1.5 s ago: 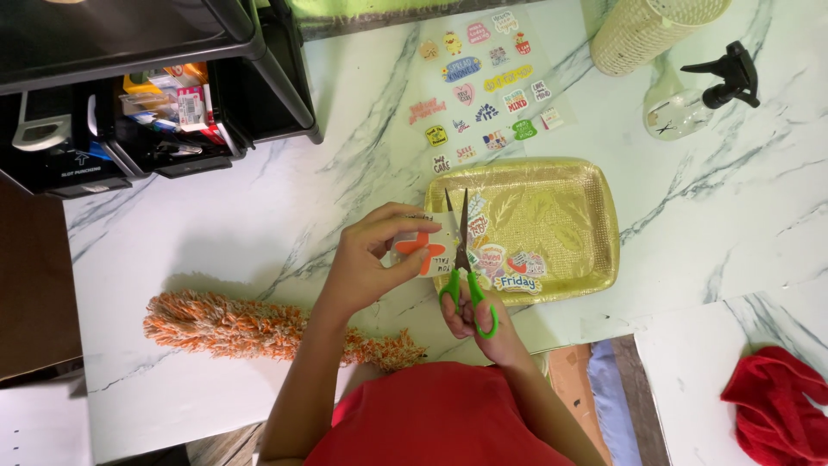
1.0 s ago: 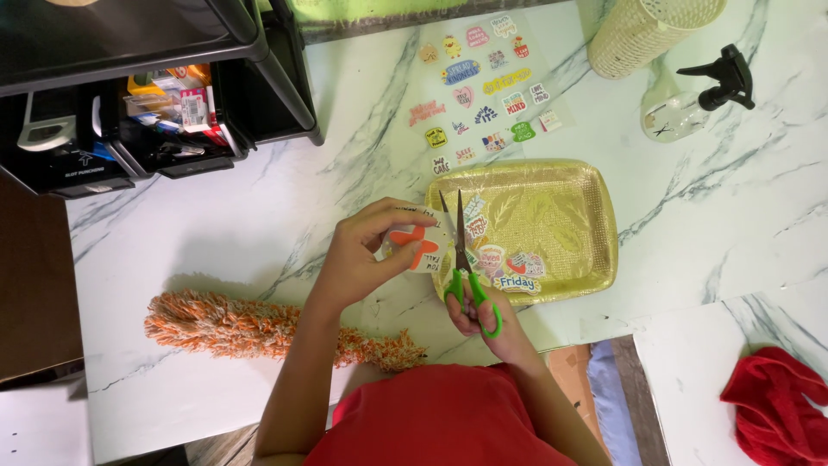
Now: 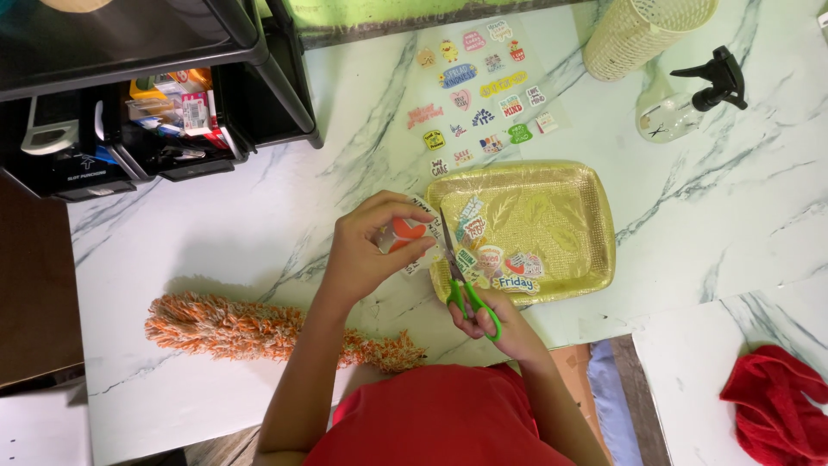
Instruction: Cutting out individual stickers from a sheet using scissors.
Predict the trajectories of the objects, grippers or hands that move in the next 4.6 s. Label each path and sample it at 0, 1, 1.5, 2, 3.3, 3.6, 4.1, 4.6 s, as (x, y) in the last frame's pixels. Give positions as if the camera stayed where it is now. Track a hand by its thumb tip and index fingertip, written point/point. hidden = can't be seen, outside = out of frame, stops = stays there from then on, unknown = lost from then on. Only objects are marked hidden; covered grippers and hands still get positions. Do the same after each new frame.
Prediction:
green-handled scissors: (455, 271) (458, 264) (460, 262) (434, 263) (421, 269) (435, 266) (496, 263) (445, 274)
orange butterfly sticker: (410, 234) (419, 239) (425, 244) (403, 252) (378, 244) (387, 234) (480, 264) (484, 264)
left hand: (428, 244)/(428, 221) (438, 242)/(433, 219) (441, 245)/(434, 225) (408, 247)/(406, 233) (386, 244)/(373, 217) (388, 233)/(392, 214) (476, 255)/(485, 229) (446, 274)/(450, 252)
right hand: (483, 310)/(473, 317) (485, 308)/(451, 317) (485, 302)/(451, 314) (455, 287)/(433, 308) (427, 294)/(425, 315) (435, 291)/(435, 310) (488, 286)/(481, 298) (444, 289)/(445, 295)

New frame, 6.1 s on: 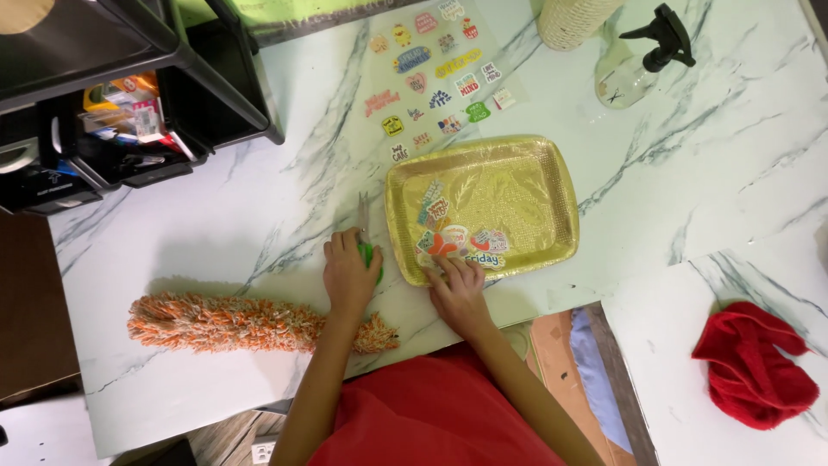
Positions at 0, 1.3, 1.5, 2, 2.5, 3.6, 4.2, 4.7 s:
left hand: (378, 249)/(358, 233) (423, 275)/(410, 253) (422, 274)/(410, 252) (420, 274)/(413, 260) (420, 275)/(413, 260) (421, 272)/(418, 254) (421, 272)/(422, 251) (424, 272)/(417, 244)
right hand: (434, 287)/(427, 267) (438, 286)/(438, 269) (437, 286)/(443, 270) (437, 284)/(444, 264) (435, 286)/(455, 255) (437, 286)/(452, 253) stops

